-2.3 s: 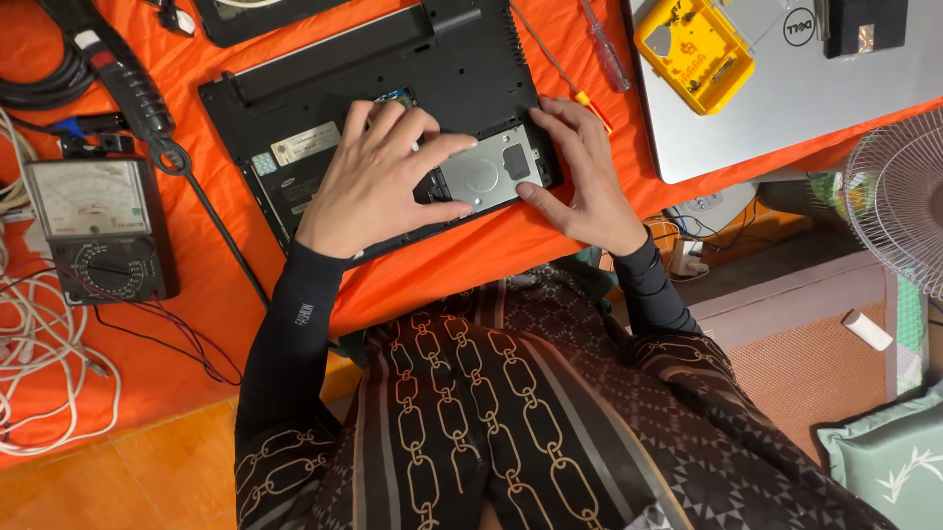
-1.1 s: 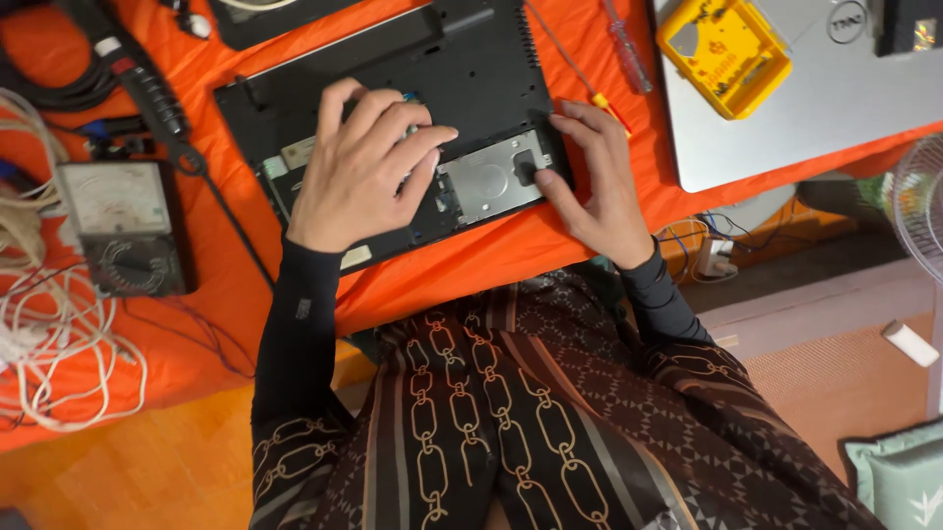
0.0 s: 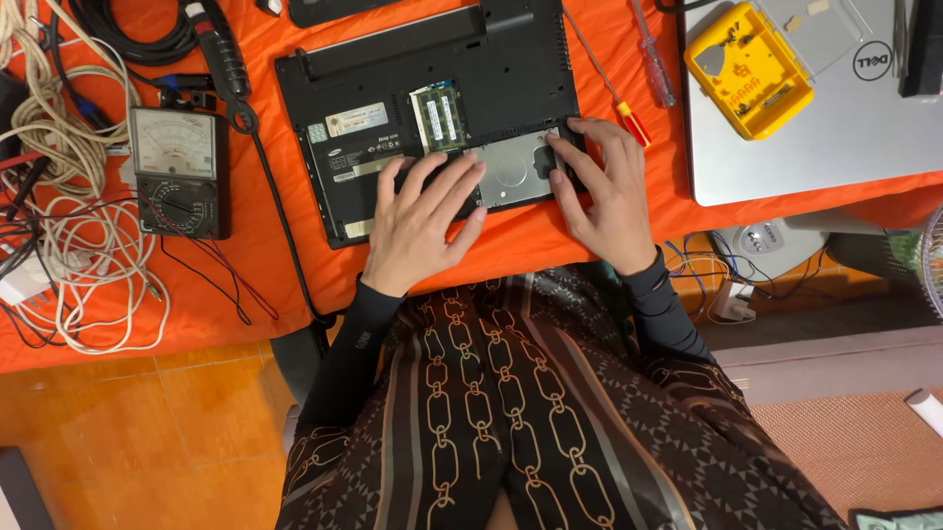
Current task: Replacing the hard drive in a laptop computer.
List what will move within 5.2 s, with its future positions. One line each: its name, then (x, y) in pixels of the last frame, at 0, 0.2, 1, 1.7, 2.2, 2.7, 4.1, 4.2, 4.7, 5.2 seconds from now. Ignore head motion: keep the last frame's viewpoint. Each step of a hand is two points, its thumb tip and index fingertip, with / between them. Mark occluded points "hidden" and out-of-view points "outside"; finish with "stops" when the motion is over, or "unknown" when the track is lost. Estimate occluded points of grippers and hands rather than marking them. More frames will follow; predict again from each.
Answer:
red and yellow handled screwdriver: (617, 100) (617, 100) (612, 100) (697, 59) (742, 38) (751, 66) (866, 151) stops
hard drive in silver caddy: (516, 169) (519, 167) (520, 149) stops
left hand: (480, 210)/(476, 165) (480, 210)/(477, 155) (530, 222)/(517, 162) (537, 214)/(518, 148) (532, 203)/(499, 131) (535, 197)/(497, 127) (549, 210)/(514, 140) stops
right hand: (556, 175)/(555, 142) (575, 164)/(575, 130) (629, 133)/(645, 125) outside outside outside outside/(936, 166) (941, 192)/(930, 165) stops

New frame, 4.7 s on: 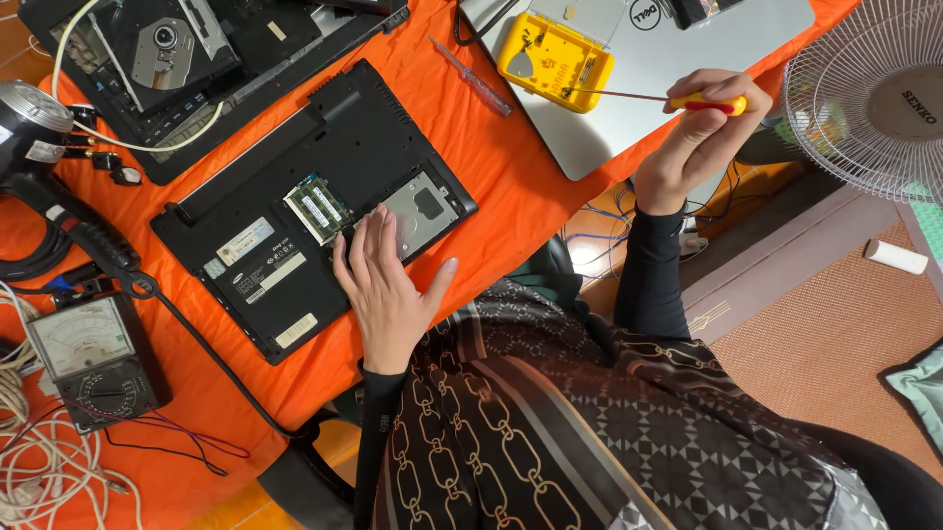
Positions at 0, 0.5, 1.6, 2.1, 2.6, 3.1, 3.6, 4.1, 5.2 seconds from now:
red and yellow handled screwdriver: (663, 99) (665, 96) (586, 133) (537, 152) (534, 153) (531, 156) (527, 162) (529, 158) (529, 154)
left hand: (449, 255)/(388, 216) (450, 254)/(389, 215) (441, 252)/(421, 215) stops
right hand: (718, 114)/(709, 94) (721, 113)/(713, 91) (670, 116)/(653, 93) (594, 129)/(591, 118) (589, 131)/(585, 121) (586, 138)/(584, 122) (581, 143)/(578, 128) (582, 140)/(579, 128) (586, 134)/(580, 118)

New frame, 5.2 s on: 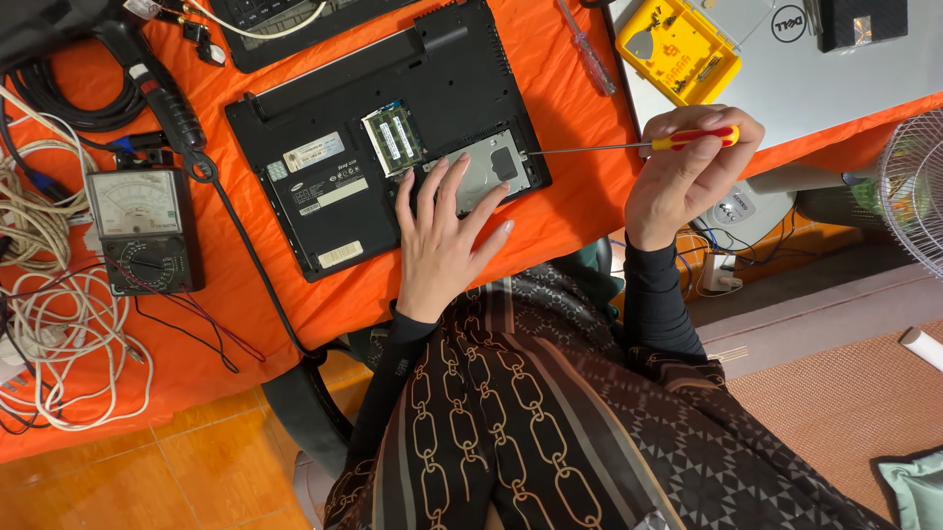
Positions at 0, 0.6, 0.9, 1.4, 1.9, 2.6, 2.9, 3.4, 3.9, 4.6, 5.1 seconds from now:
red and yellow handled screwdriver: (639, 146) (626, 144) (596, 129) (561, 116) (567, 115) (571, 113) (560, 96) (571, 80) (575, 100) (567, 102) (568, 114)
left hand: (505, 221)/(502, 183) (506, 222)/(503, 183) (505, 222)/(502, 182) (502, 219)/(500, 182) (503, 219)/(498, 183) (513, 220)/(508, 177) (508, 219)/(505, 178) (506, 214)/(498, 175) (503, 210)/(501, 175) (504, 212)/(499, 175) (471, 205)/(404, 168)
right hand: (714, 141)/(709, 123) (687, 142)/(690, 120) (635, 120)/(646, 85) (569, 107)/(568, 64) (572, 101)/(583, 71) (565, 85)/(589, 51) (567, 57)/(572, 12) (583, 62)/(606, 13) (591, 79)/(623, 26) (558, 97)/(618, 50) (576, 99)/(619, 45)

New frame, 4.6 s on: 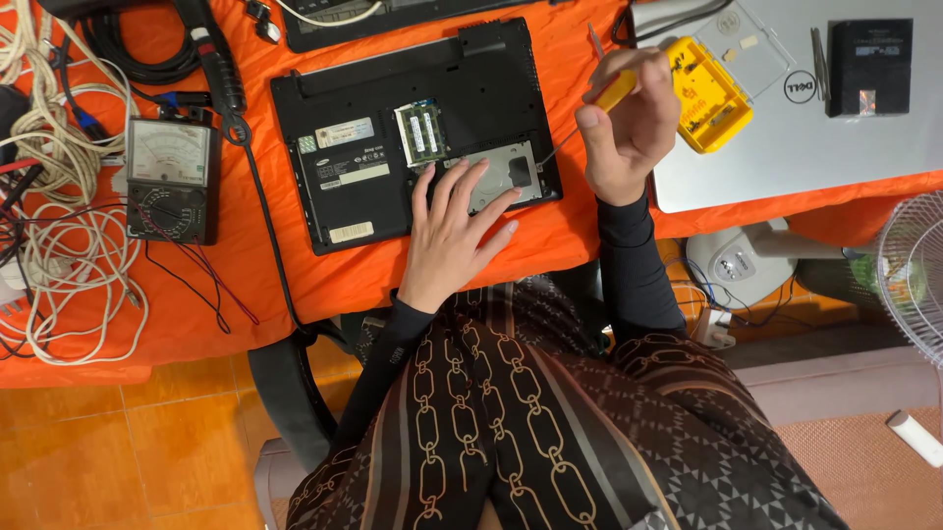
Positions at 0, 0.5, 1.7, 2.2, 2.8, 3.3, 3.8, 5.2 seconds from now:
left hand: (512, 225)/(513, 190) (483, 213)/(428, 169) (483, 221)/(449, 176) (483, 223)/(449, 178) (483, 223)/(448, 177) (482, 221)/(447, 176) (484, 216)/(450, 176) (482, 217)/(431, 172)
right hand: (579, 116)/(635, 76) (594, 117)/(635, 73) (607, 118)/(635, 75) (611, 119)/(637, 75) (611, 118)/(634, 79) (616, 112)/(642, 69) (612, 112)/(632, 80) (611, 126)/(641, 86)

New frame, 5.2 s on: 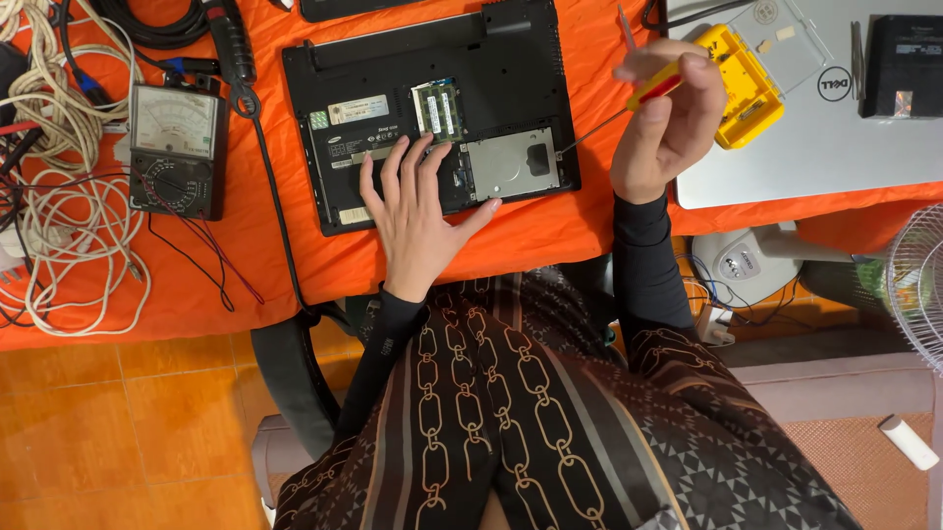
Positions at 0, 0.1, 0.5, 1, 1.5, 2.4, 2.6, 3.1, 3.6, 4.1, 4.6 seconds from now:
red and yellow handled screwdriver: (623, 110) (637, 99) (621, 124) (618, 114) (616, 122) (619, 119) (611, 124) stops
left hand: (494, 198)/(443, 149) (495, 200)/(444, 153) (495, 208)/(451, 162) (496, 205)/(454, 159) (498, 199)/(459, 158) (498, 200)/(461, 153) (498, 200)/(466, 153) (497, 200)/(472, 159) stops
right hand: (644, 106)/(681, 64) (639, 104)/(687, 69) (659, 115)/(685, 79) (639, 99)/(657, 63) (624, 105)/(644, 71) (642, 109)/(651, 74) (625, 112)/(645, 81) (618, 109)/(646, 78) (624, 114)/(636, 82) stops

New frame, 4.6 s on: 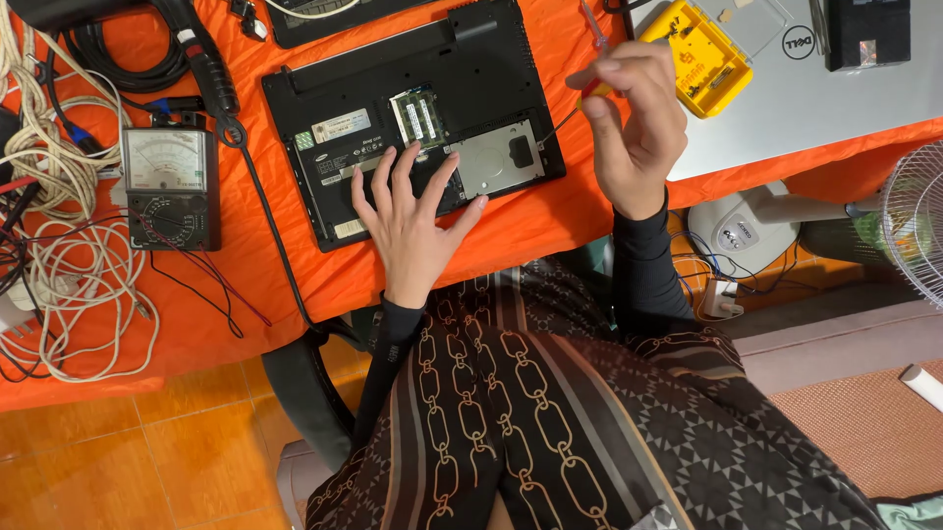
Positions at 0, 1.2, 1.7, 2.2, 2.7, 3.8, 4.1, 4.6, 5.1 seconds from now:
red and yellow handled screwdriver: (578, 107) (577, 110) (592, 98) (811, 65) (831, 70) (824, 97) (819, 108) (832, 121) (832, 118)
left hand: (482, 199)/(455, 161) (483, 207)/(455, 168) (489, 205)/(463, 169) (487, 200)/(466, 164) (483, 202)/(460, 167) (481, 211)/(445, 181) stops
right hand: (586, 97)/(599, 69) (565, 107)/(584, 85) (592, 93)/(617, 37) outside outside outside outside/(933, 60) outside/(936, 80) outside/(929, 84)

